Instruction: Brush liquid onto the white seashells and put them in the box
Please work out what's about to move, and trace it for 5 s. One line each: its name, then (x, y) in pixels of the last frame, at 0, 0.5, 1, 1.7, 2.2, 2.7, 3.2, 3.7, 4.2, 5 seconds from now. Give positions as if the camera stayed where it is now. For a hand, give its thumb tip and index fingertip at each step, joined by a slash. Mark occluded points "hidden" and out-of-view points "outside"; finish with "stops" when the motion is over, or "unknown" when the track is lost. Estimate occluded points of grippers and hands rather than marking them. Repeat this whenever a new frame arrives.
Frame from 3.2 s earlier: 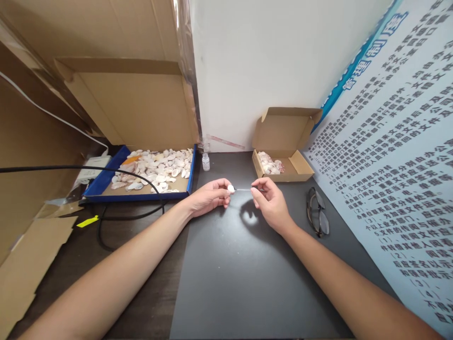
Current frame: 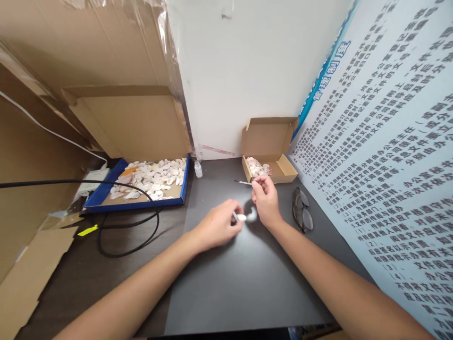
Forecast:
small white seashell: (241, 217) (208, 202) (210, 204) (211, 204) (222, 217) (229, 232) (228, 230) (228, 229) (217, 195) (213, 196)
small brush with black cap handle: (248, 183) (229, 199) (225, 202) (227, 200) (233, 190) (224, 203) (223, 204) (224, 202) (240, 188) (230, 196)
left hand: (240, 221)/(240, 217) (213, 205)/(209, 198) (215, 208)/(210, 208) (216, 208)/(211, 209) (219, 222)/(222, 221) (225, 236)/(231, 238) (223, 236)/(230, 238) (223, 236)/(228, 236) (222, 197)/(217, 200) (219, 202)/(214, 200)
right hand: (252, 183)/(254, 185) (233, 200)/(232, 197) (229, 204)/(231, 201) (229, 205)/(230, 201) (238, 190)/(236, 189) (229, 201)/(227, 201) (228, 202)/(226, 202) (230, 199)/(228, 200) (242, 188)/(244, 188) (232, 198)/(235, 196)

